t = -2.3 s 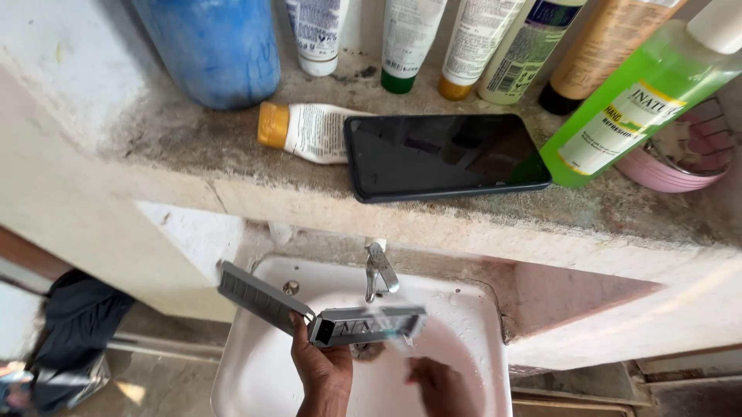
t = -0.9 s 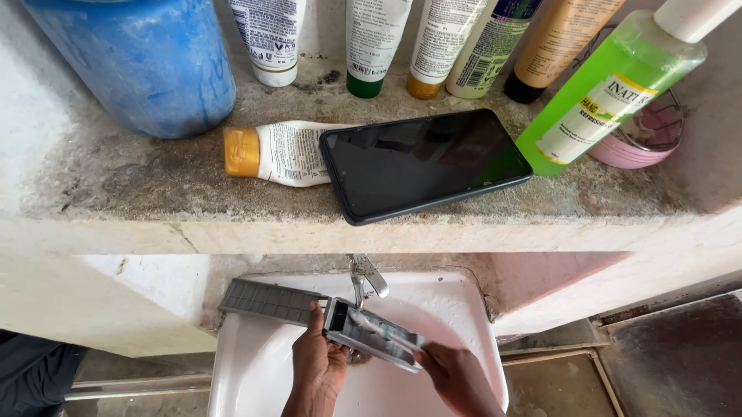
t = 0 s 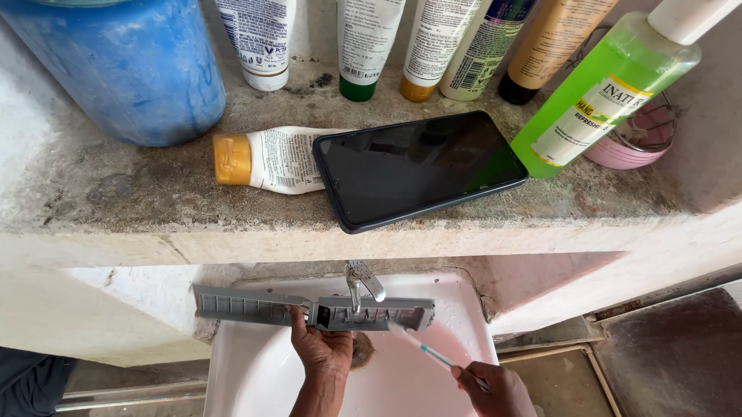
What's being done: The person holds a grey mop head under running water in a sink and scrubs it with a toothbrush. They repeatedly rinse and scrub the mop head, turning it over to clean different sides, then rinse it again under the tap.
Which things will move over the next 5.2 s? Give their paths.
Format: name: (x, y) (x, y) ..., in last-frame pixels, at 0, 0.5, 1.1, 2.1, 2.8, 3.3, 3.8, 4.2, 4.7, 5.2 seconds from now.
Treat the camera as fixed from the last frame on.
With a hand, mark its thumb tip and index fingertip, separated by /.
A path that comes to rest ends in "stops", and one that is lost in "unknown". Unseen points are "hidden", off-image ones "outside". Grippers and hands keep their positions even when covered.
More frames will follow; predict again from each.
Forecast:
grey hinged plastic mop head: (320, 313) (322, 315) (315, 315) (318, 315) (359, 323) (354, 317) (352, 329) (361, 324) (352, 332) (324, 335)
white and teal toothbrush: (434, 354) (419, 343) (383, 339) (443, 341) (404, 355) (387, 344) (378, 351) (395, 330) (411, 352) (372, 354)
left hand: (289, 303)/(313, 293) (293, 305)/(310, 298) (288, 304)/(310, 296) (289, 309)/(307, 302) (340, 315)/(357, 303) (337, 314)/(349, 309) (337, 324)/(346, 315) (344, 318)/(354, 310) (307, 317)/(329, 312) (270, 324)/(283, 321)
right hand: (455, 368)/(466, 389) (432, 353)/(437, 370) (408, 349)/(419, 357) (461, 358)/(469, 366) (437, 371)/(441, 388) (411, 370)/(422, 394) (393, 373)/(405, 397) (411, 350)/(418, 379) (432, 385)/(438, 406) (420, 375)/(412, 378)

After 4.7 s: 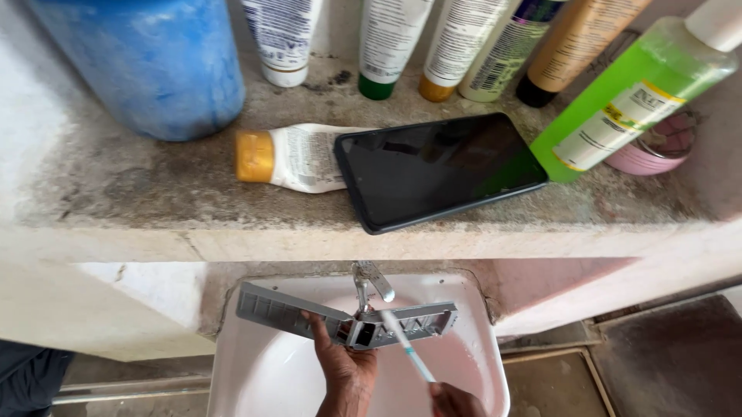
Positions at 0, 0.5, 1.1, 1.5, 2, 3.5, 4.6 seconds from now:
grey hinged plastic mop head: (354, 331) (325, 334) (312, 342) (293, 379) (249, 397) (292, 364) (320, 346)
white and teal toothbrush: (410, 352) (372, 353) (440, 337) (421, 317) (386, 326) (418, 337) (419, 327)
left hand: (309, 316)/(331, 311) (273, 323)/(284, 320) (259, 333)/(281, 326) (255, 384)/(272, 370) (256, 392)/(252, 386) (296, 364)/(296, 362) (320, 349)/(323, 347)
right hand: (431, 386)/(437, 407) (418, 375)/(411, 379) (440, 365)/(435, 394) (416, 338)/(400, 348) (391, 335)/(378, 349) (453, 339)/(449, 333) (443, 325)/(456, 320)

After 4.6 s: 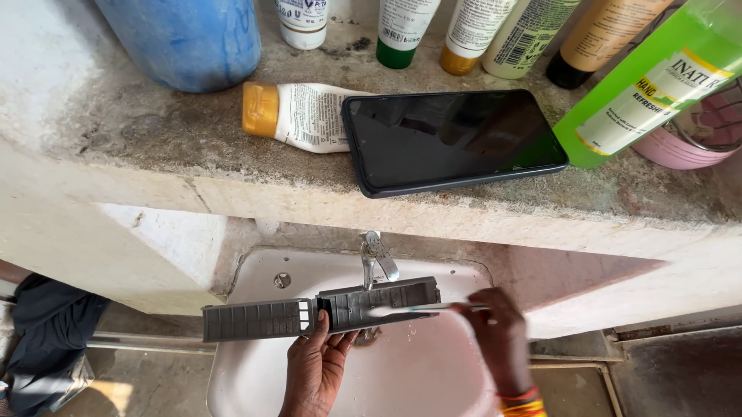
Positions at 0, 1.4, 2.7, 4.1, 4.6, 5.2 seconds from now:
grey hinged plastic mop head: (325, 313) (318, 306) (326, 312) (319, 299) (313, 304) (320, 305)
white and teal toothbrush: (424, 308) (411, 318) (418, 286) (419, 284) (387, 324) (382, 321)
left hand: (324, 315)/(328, 314) (312, 304)/(322, 303) (330, 309)/(340, 324) (352, 288)/(343, 265) (344, 291)/(348, 272) (352, 295)/(361, 276)
right hand: (450, 310)/(463, 306) (442, 329)/(450, 333) (437, 274)/(436, 268) (420, 306)/(422, 317) (397, 357)/(399, 370) (382, 364)/(389, 375)

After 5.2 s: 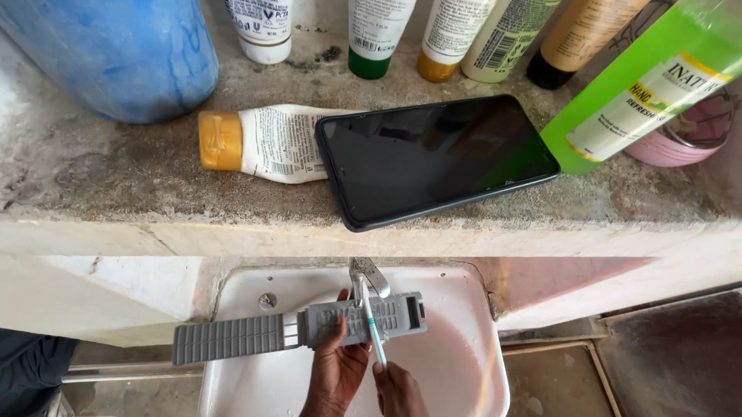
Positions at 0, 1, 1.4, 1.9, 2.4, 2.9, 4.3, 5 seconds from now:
white and teal toothbrush: (373, 330) (372, 370) (383, 336) (376, 357) (376, 377) (437, 355) (357, 377) (411, 369)
left hand: (342, 315)/(348, 291) (354, 340)/(349, 298) (352, 340)/(350, 299) (352, 342)/(349, 299) (345, 346)/(340, 306) (341, 337)/(337, 296) (305, 312)/(340, 303) (312, 309)/(357, 301)
right hand: (378, 376)/(386, 386) (378, 378)/(385, 389) (385, 376)/(391, 389) (374, 402)/(377, 403) (390, 382)/(394, 382) (449, 381)/outside (395, 399)/(390, 411) (404, 407)/(397, 414)

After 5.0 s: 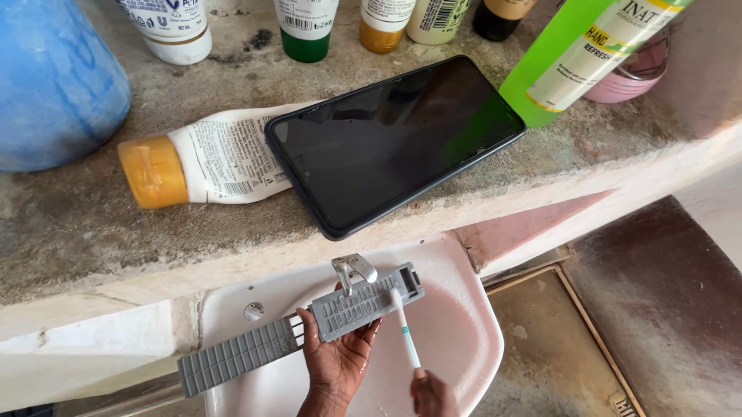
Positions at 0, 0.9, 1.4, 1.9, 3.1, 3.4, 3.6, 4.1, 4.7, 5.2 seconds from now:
grey hinged plastic mop head: (308, 326) (314, 332) (306, 341) (308, 334) (288, 333) (287, 331) (284, 336) (281, 343) stops
white and teal toothbrush: (407, 336) (369, 344) (401, 331) (360, 338) (383, 318) (381, 317) (379, 335) (378, 340) (378, 338) (425, 328)
left hand: (298, 309)/(343, 289) (306, 314)/(340, 295) (300, 326)/(330, 308) (299, 320)/(334, 302) (279, 318)/(313, 299) (275, 318)/(312, 300) (273, 321)/(308, 305) (270, 326)/(306, 307) (270, 327)/(305, 309) (267, 329)/(301, 313)
right hand: (408, 372)/(402, 381) (399, 372)/(396, 378) (394, 370)/(391, 376) (396, 366)/(392, 370) (402, 358)/(404, 379) (401, 355)/(407, 382) (394, 360)/(402, 385) (396, 364)/(404, 392) (398, 361)/(409, 390) (439, 364)/(437, 396)

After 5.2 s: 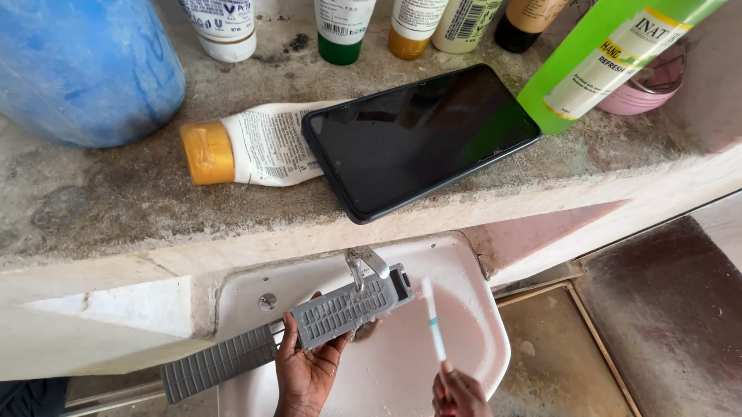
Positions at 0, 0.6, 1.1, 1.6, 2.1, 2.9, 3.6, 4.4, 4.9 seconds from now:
grey hinged plastic mop head: (294, 330) (297, 324) (300, 324) (317, 339) (398, 363) (397, 348) (405, 354) (382, 344) (407, 339)
white and teal toothbrush: (435, 328) (427, 287) (442, 290) (438, 281) (458, 293) (412, 327) (449, 303) (464, 306) (459, 331)
left hand: (284, 315)/(316, 303) (295, 309)/(324, 296) (297, 310)/(326, 297) (284, 330)/(343, 306) (366, 368)/(378, 351) (369, 356)/(362, 347) (370, 342)/(368, 340) (360, 328)/(350, 299) (419, 355)/(411, 320)
right hand: (447, 363)/(443, 395) (429, 312)/(418, 335) (443, 317)/(430, 314) (444, 309)/(426, 312) (458, 326)/(436, 319) (443, 352)/(440, 351) (459, 342)/(451, 353) (447, 357)/(444, 336) (432, 410)/(444, 356)

